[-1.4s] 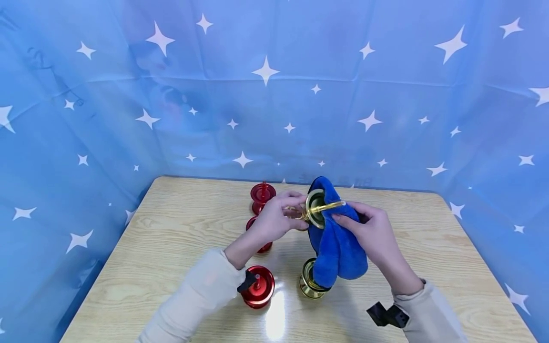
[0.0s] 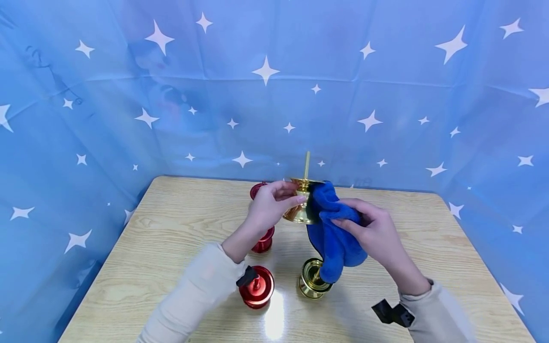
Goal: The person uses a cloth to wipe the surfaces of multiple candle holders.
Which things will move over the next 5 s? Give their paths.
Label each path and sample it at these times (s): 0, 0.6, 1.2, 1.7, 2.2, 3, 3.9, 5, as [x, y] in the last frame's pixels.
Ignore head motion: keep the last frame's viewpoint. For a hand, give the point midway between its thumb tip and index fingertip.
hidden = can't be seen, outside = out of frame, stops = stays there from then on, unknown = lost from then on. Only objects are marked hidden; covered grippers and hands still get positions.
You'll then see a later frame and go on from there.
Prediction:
gold candle holder: [303, 197] [308, 200] [309, 202] [307, 202] [308, 201] [310, 204] [309, 203] [307, 208]
left hand: [309, 193] [316, 205] [319, 209] [318, 201] [313, 199] [315, 204] stops

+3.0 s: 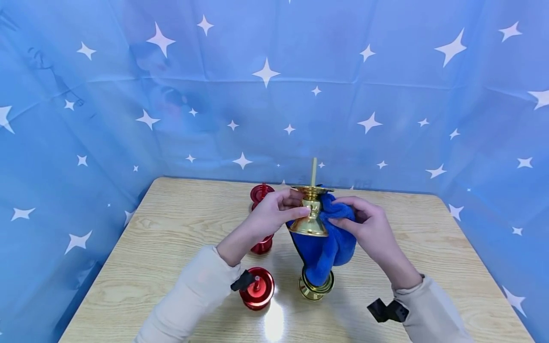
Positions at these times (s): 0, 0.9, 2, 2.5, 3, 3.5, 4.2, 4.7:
gold candle holder: [311, 205] [309, 205] [307, 210] [307, 207] [301, 199] [305, 203] [303, 213] [304, 204]
blue cloth: [329, 241] [330, 233] [332, 238] [332, 235] [353, 226] [361, 239] [358, 248] [357, 247]
left hand: [315, 205] [315, 204] [316, 205] [307, 193] [300, 191] [306, 194] [302, 209] [302, 207]
right hand: [338, 210] [336, 211] [336, 214] [338, 211] [366, 202] [371, 215] [367, 224] [365, 225]

